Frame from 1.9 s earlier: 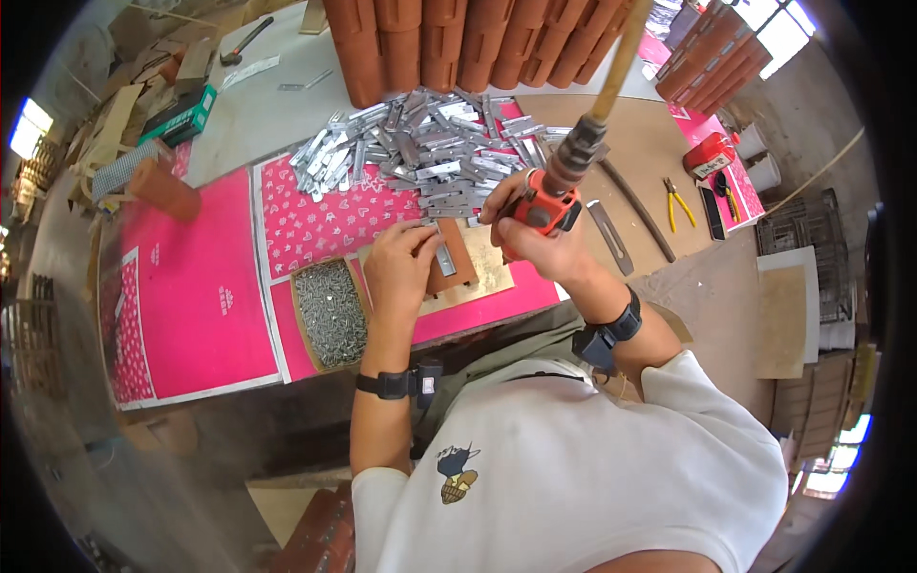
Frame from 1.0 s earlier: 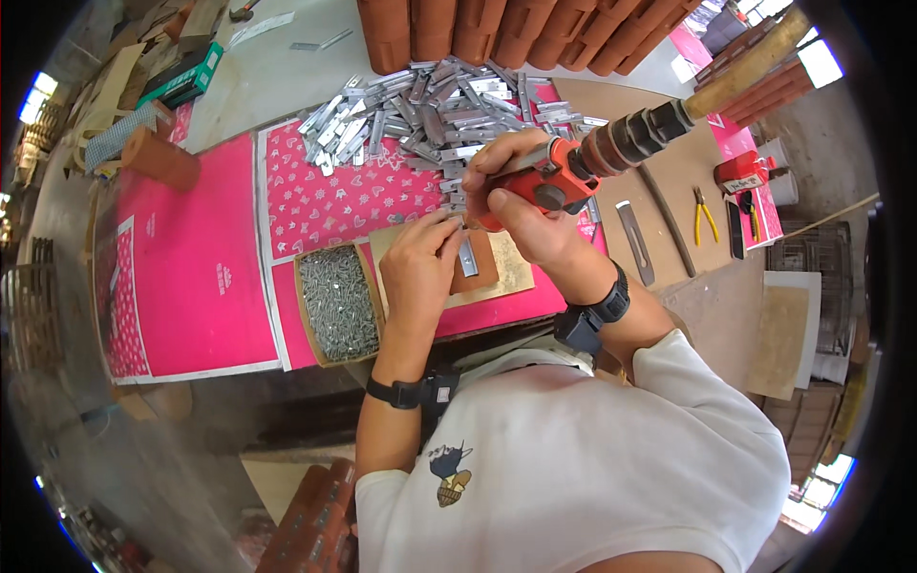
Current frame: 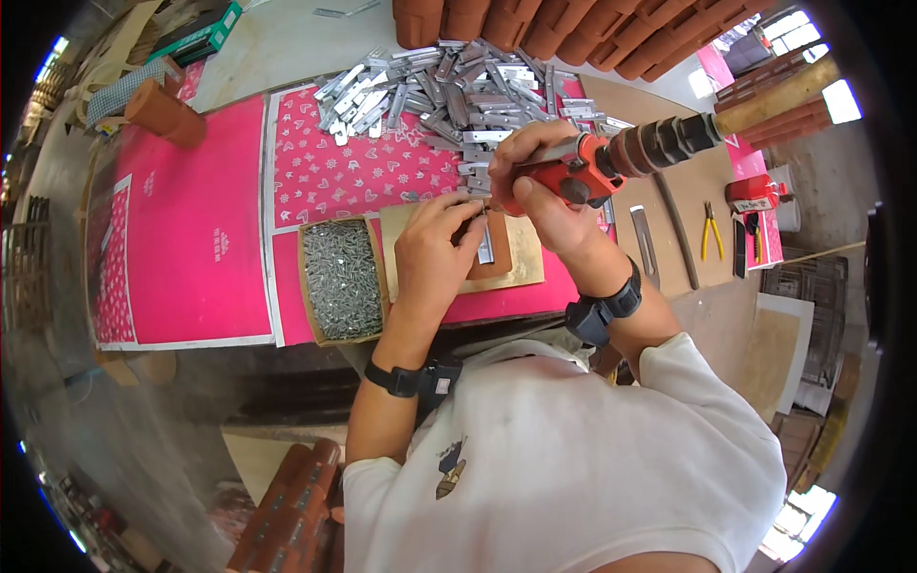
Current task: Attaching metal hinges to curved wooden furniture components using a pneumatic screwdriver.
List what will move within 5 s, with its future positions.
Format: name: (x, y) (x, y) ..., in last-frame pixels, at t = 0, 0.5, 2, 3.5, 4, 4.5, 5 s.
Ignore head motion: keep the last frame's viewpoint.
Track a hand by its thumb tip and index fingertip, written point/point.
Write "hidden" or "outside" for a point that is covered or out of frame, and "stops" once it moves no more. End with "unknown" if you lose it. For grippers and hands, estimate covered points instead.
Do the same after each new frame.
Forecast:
red pneumatic screwdriver: (573, 170) (579, 171) (623, 184) (579, 192) (570, 204) (571, 192) (574, 197)
silver metal hinge strip: (484, 242) (485, 243) (479, 223) (485, 248) (486, 251) (487, 248) (481, 233)
left hand: (480, 220)/(476, 206) (478, 221)/(474, 209) (480, 258)/(474, 248) (482, 226)/(477, 213) (480, 230)/(476, 214) (478, 229)/(473, 209) (497, 252)/(451, 195)
right hand: (516, 185)/(520, 156) (522, 185)/(518, 152) (556, 215)/(543, 168) (514, 205)/(529, 176) (512, 215)/(508, 186) (512, 210)/(509, 177) (514, 207)/(506, 172)

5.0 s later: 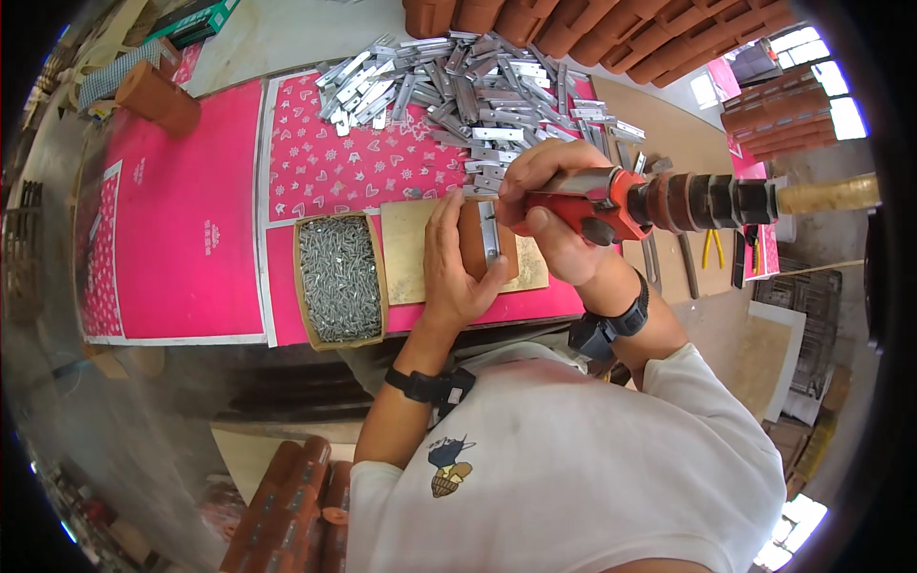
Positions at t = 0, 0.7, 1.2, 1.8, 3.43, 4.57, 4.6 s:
red pneumatic screwdriver: (596, 206) (596, 219) (598, 218) (605, 224) (612, 232) (627, 253) (628, 252)
right hand: (531, 213)/(526, 176) (537, 215)/(538, 177) (542, 213)/(547, 175) (550, 225)/(563, 179) (568, 260)/(562, 233) (592, 270)/(594, 244) (592, 269)/(595, 243)

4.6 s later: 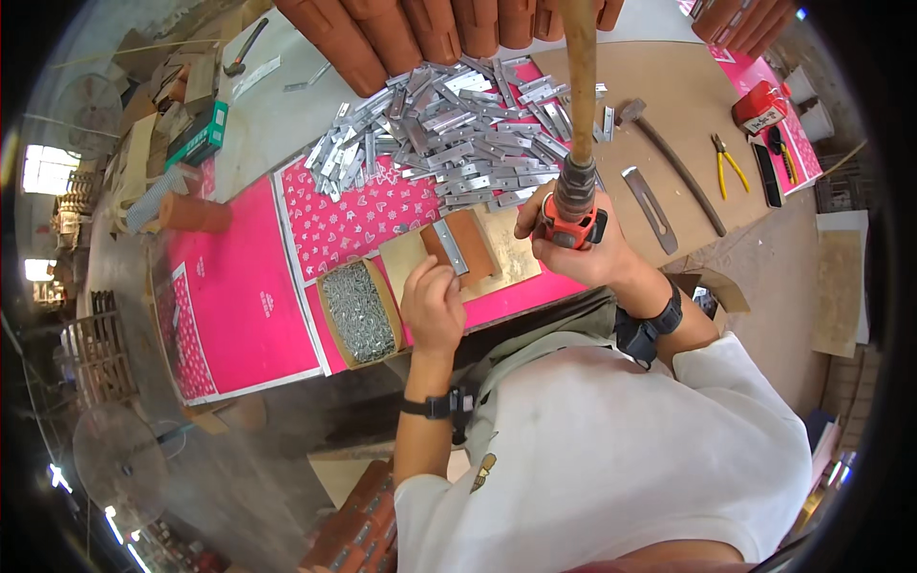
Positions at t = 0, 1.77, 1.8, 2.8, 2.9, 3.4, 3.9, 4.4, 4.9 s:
red pneumatic screwdriver: (572, 221) (479, 196) (482, 194) (509, 181) (486, 178) (458, 173) (399, 169) (379, 189) (379, 189)
yellow-handled pliers: (726, 162) (726, 162) (726, 162) (726, 162) (726, 162) (726, 162) (726, 162) (716, 168) (609, 181)
left hand: (455, 276)/(451, 270) (462, 273)/(456, 268) (458, 274)/(453, 269) (403, 269)/(415, 267) (405, 255)/(416, 256) (459, 184)/(416, 179) (363, 168)/(333, 183) (358, 235)/(309, 230) (469, 276)/(412, 250)
right hand: (540, 249)/(529, 225) (459, 216)/(441, 194) (461, 214)/(443, 192) (476, 206)/(468, 181) (456, 204)/(449, 174) (453, 224)/(448, 174) (654, 202)/(673, 177) (709, 180)/(718, 171) (631, 195)/(619, 191)

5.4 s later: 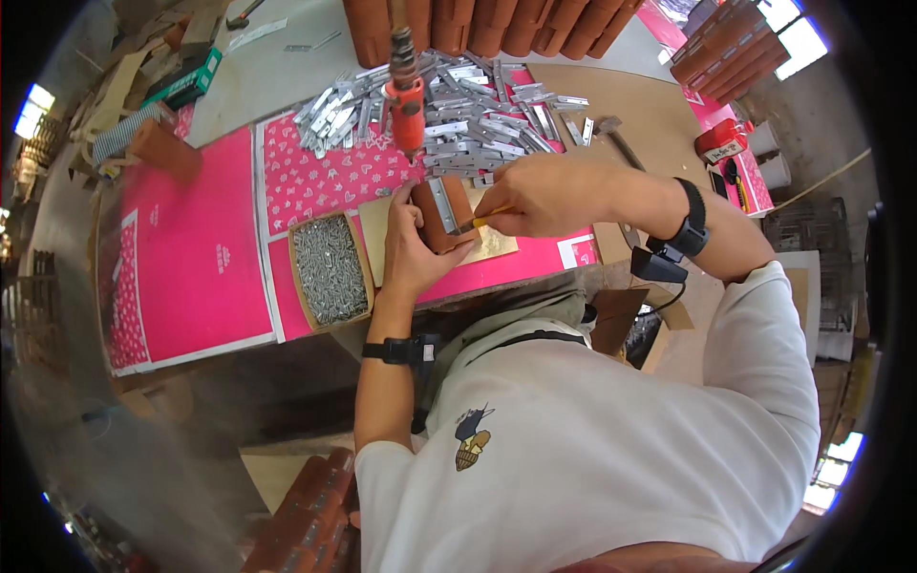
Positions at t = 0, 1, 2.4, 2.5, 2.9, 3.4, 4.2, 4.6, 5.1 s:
red pneumatic screwdriver: (407, 109) (407, 109) (407, 109) (407, 109) (407, 109) (416, 122) (551, 147) (555, 106) (518, 87)
yellow-handled pliers: (484, 221) (458, 223) (601, 164) (613, 165) stops
left hand: (472, 244)/(420, 217) (487, 244)/(433, 214) (445, 228)/(422, 225) (413, 247)/(409, 243) (393, 248)/(398, 236) (386, 253)/(378, 237) (424, 231)/(419, 220) (436, 228)/(434, 217) (447, 227)/(442, 221)
right hand: (500, 224)/(492, 218) (476, 212)/(502, 212) (604, 171)/(607, 162) (613, 172)/(620, 163) (519, 156)/(525, 109) (386, 154)/(387, 114) (518, 171)/(514, 151) (486, 154)/(478, 140) (434, 125)/(427, 110)

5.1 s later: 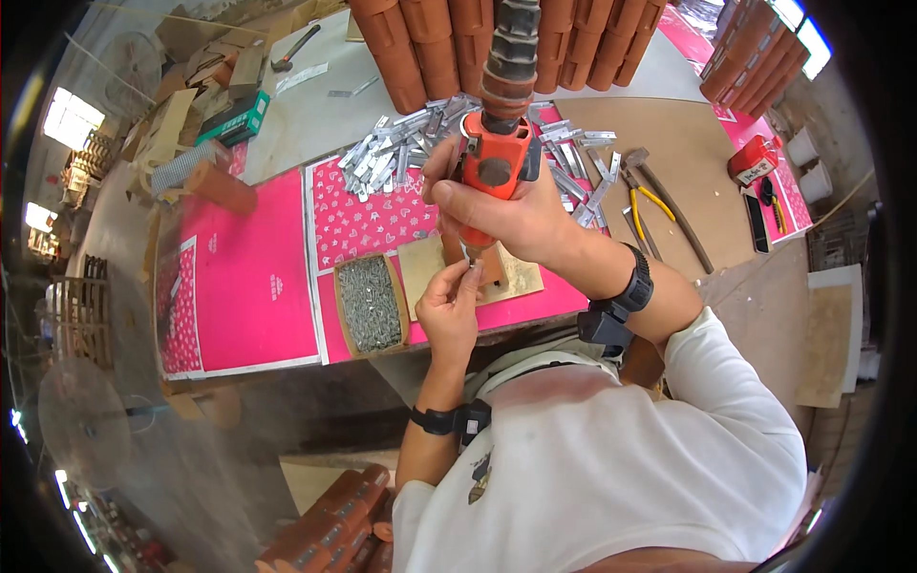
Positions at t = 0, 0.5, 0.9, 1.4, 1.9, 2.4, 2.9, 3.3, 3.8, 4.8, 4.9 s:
red pneumatic screwdriver: (494, 165) (501, 160) (503, 167) (495, 195) (478, 174) (479, 181) (483, 191) (487, 193) (506, 184) (511, 246) (507, 247)
silver metal hinge strip: (468, 252) (468, 252) (468, 252) (468, 252) (479, 261) (477, 255) (482, 265) (477, 254) (476, 250) (478, 243) (478, 243)
left hand: (474, 270)/(471, 263) (476, 268)/(472, 263) (479, 271)/(472, 265) (483, 268)/(474, 261) (473, 245)/(466, 236) (476, 247)/(466, 236) (476, 249)/(467, 235) (512, 278)/(445, 226) (495, 271)/(444, 226) (487, 256)/(455, 222) (487, 255)/(457, 221)
right hand: (437, 195)/(433, 180) (440, 189)/(439, 169) (450, 191)/(444, 175) (448, 235)/(446, 215) (443, 201)/(435, 183) (445, 203)/(437, 186) (449, 211)/(444, 195) (448, 213)/(440, 200) (468, 203)/(459, 180) (480, 248)/(470, 230) (476, 250)/(474, 231)

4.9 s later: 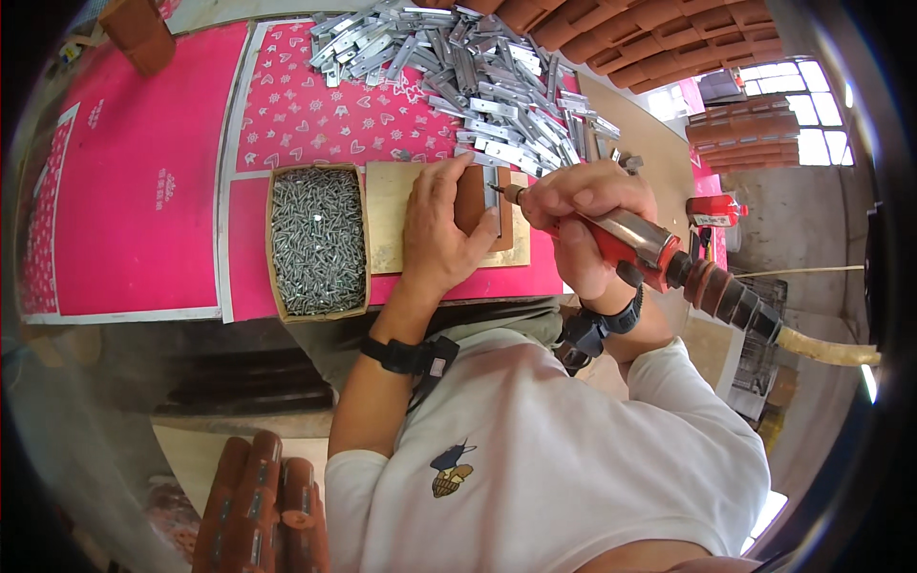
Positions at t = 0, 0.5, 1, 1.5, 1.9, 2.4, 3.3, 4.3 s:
red pneumatic screwdriver: (625, 241) (596, 286) (589, 299) (588, 271) (607, 230) (646, 206) (592, 234) (580, 222)
curved brown wooden component: (484, 208) (486, 207) (488, 210) (491, 211) (491, 208) (477, 209) (453, 206) (499, 218)
silver metal hinge strip: (490, 193) (491, 192) (493, 193) (494, 195) (494, 193) (483, 203) (441, 202) hidden
left hand: (490, 210)/(468, 156) (498, 216)/(470, 159) (498, 218)/(474, 164) (497, 227)/(475, 165) (496, 224)/(474, 162) (484, 221)/(457, 160) (449, 177)/(420, 138) (512, 236)/(528, 176)
right hand: (561, 221)/(585, 202) (533, 255)/(557, 239) (535, 266)/(563, 254) (526, 250)/(557, 233) (528, 221)/(561, 200) (603, 204)/(608, 188) (572, 250)/(582, 225) (561, 237)/(570, 214)

